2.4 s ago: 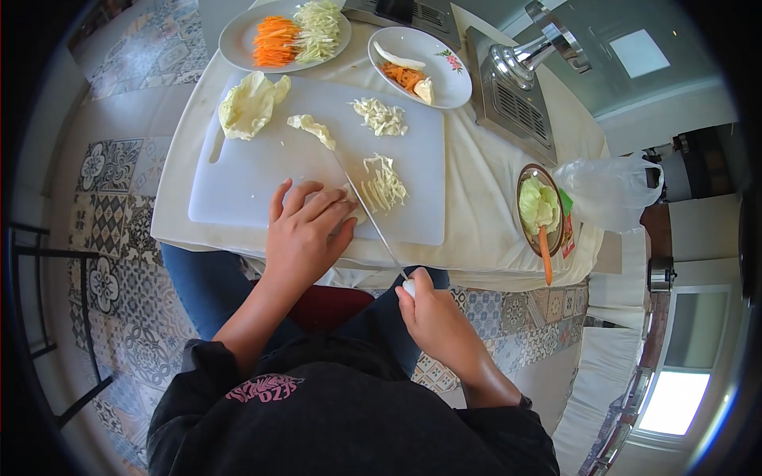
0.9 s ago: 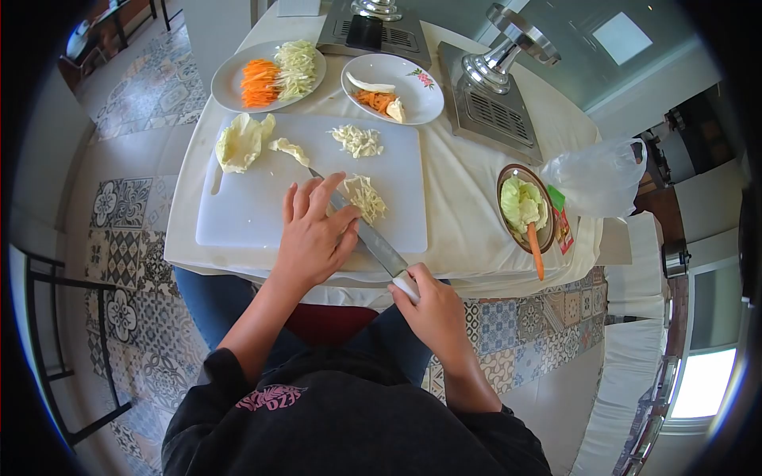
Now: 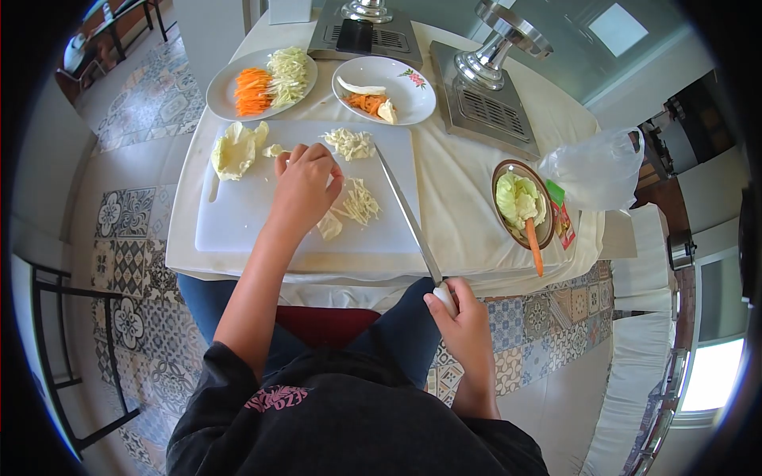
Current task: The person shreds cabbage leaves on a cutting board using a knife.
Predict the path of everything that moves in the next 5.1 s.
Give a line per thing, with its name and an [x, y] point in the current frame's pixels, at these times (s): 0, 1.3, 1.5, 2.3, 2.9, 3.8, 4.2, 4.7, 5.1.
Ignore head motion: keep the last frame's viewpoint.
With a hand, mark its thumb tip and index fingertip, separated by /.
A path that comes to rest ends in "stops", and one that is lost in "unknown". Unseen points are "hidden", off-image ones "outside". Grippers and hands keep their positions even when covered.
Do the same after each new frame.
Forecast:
white-handled kitchen knife: [416, 231] [381, 260] [358, 248] [358, 257] [355, 247] [368, 241] [357, 237] [362, 246] [366, 245]
small folded cabbage leaf piece: [329, 225] [333, 218] [335, 219] [340, 227] stops
left hand: [337, 182]/[336, 180] [319, 237]/[334, 227] [316, 242]/[325, 232] [324, 249]/[331, 241] [324, 250]/[330, 243] [337, 243]/[345, 235] [336, 243]/[344, 236] [328, 245]/[341, 233] [328, 245]/[348, 231]
right hand: [427, 296]/[440, 288] [402, 304]/[420, 310] [387, 304]/[406, 310] [384, 318]/[402, 319] [377, 302]/[394, 306] [396, 294]/[412, 297] [389, 294]/[406, 296] [394, 306]/[411, 308] [403, 300]/[417, 299]

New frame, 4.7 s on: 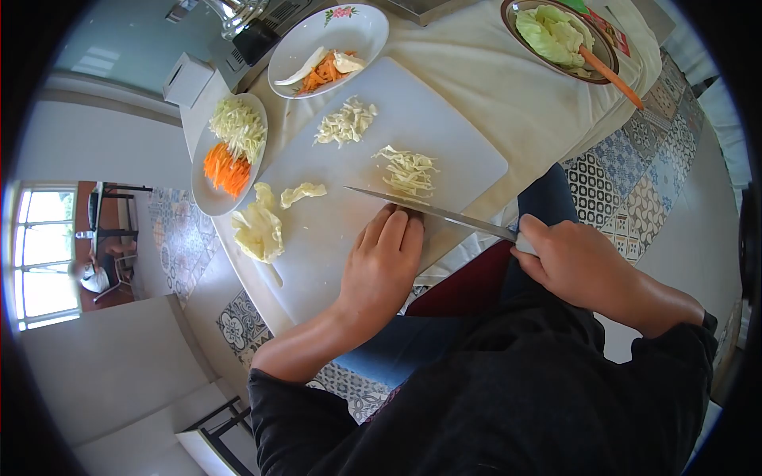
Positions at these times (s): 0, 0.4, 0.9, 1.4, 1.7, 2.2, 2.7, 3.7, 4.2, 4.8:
white-handled kitchen knife: [443, 214] [446, 210] [442, 210] [471, 215] [449, 224] [435, 216] [442, 217] [446, 209] [448, 196] [481, 147]
small folded cabbage leaf piece: [407, 209] [407, 207] [407, 212] [406, 208] [407, 208] [406, 210] [407, 210] [403, 210] [401, 205] [467, 216]
left hand: [408, 242]/[411, 221] [409, 243]/[417, 213] [409, 242]/[412, 220] [410, 237]/[421, 214] [409, 246]/[414, 226] [412, 241]/[415, 235] [411, 248]/[414, 236] [432, 244]/[420, 217] [429, 242]/[420, 218] [464, 224]/[468, 215]
right hand: [520, 255]/[539, 242] [525, 243]/[540, 228] [522, 247]/[536, 228] [545, 259]/[566, 248] [527, 267]/[550, 255] [513, 248]/[531, 232] [517, 255]/[534, 239] [519, 236]/[533, 219] [520, 229]/[536, 213] [543, 212]/[562, 215]

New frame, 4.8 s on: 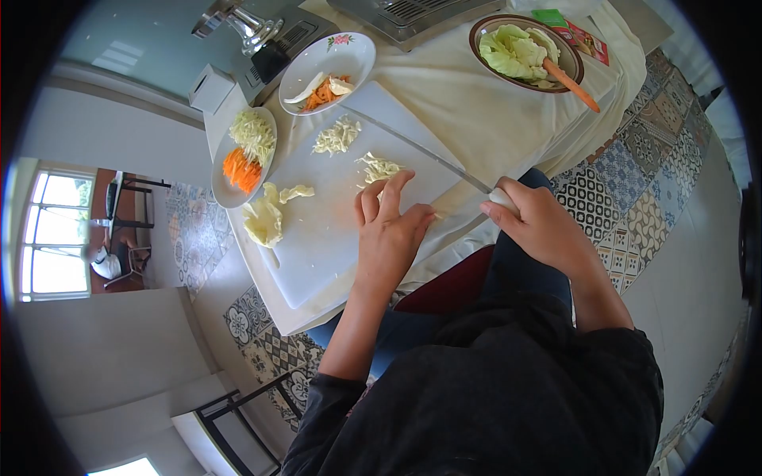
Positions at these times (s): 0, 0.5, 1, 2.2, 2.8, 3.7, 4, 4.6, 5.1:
small folded cabbage leaf piece: [433, 215] [380, 203] stops
left hand: [425, 220]/[427, 212] [370, 186]/[366, 181] [310, 91]/[306, 77] [325, 254]/[321, 246] [353, 232]/[348, 231] [309, 88]/[302, 85] [278, 102]/[275, 93] [284, 113]/[280, 116] [307, 97]/[299, 100]
right hand: [484, 207]/[508, 212] [479, 204]/[501, 207] [480, 203]/[497, 204] [470, 217]/[488, 220] stops

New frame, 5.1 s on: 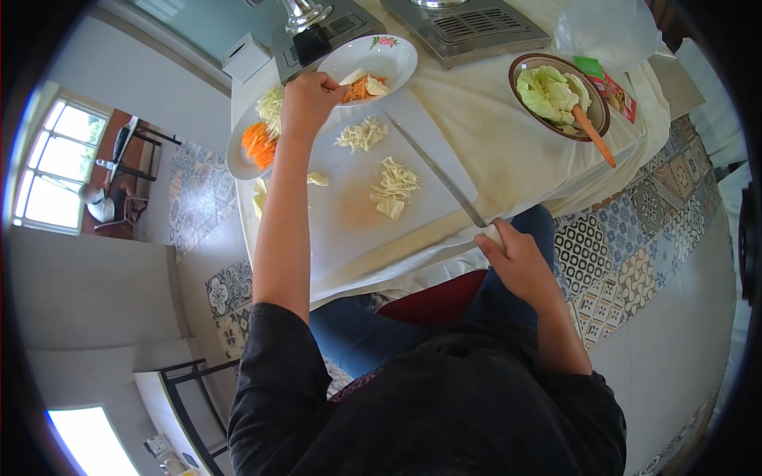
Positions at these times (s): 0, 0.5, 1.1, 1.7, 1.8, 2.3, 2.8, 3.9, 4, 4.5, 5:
white-handled kitchen knife: [445, 180] [434, 196] [414, 215] [418, 208] [420, 208] [411, 221] [425, 226] [436, 227] [448, 232] [440, 228] [453, 223]
left hand: [343, 90]/[334, 91] [390, 223]/[388, 211] [386, 229]/[385, 219] [390, 227]/[391, 216] stops
right hand: [477, 238]/[492, 242] [468, 244]/[487, 245] [467, 250]/[489, 242] [470, 246]/[494, 241] [472, 247]/[495, 243] [464, 260]/[484, 252] [480, 269]/[500, 264] [495, 264]/[511, 255] [510, 271]/[527, 263] [500, 268]/[518, 262] [505, 266]/[529, 262]

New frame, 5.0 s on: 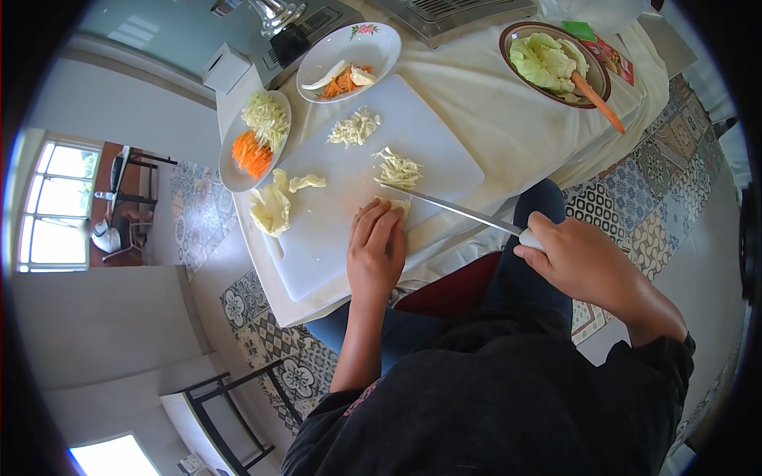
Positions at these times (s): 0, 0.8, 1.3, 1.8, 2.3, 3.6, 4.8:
white-handled kitchen knife: [462, 211] [472, 217] [450, 218] [450, 216] [451, 222] [432, 202] [423, 196]
right hand: [522, 250]/[546, 243] [531, 260]/[556, 252] [513, 254]/[537, 248] [512, 256]/[536, 251] [513, 261]/[536, 255] [496, 229]/[514, 215] [486, 234]/[506, 225]

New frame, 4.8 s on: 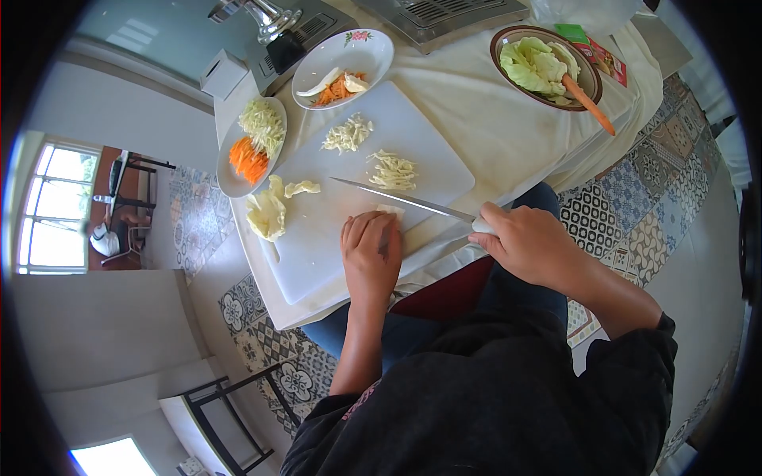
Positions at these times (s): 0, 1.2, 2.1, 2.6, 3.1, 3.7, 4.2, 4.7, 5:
white-handled kitchen knife: [414, 201] [404, 210] [432, 210] [425, 213] [422, 210] [426, 215] [434, 217] [416, 212] [391, 207]
right hand: [476, 237]/[496, 229] [469, 233]/[483, 227] [499, 240]/[519, 231] [489, 240]/[504, 232] [491, 233]/[505, 225] [490, 244]/[510, 233] [502, 245]/[518, 237] [483, 239]/[500, 232] [459, 231]/[472, 219]

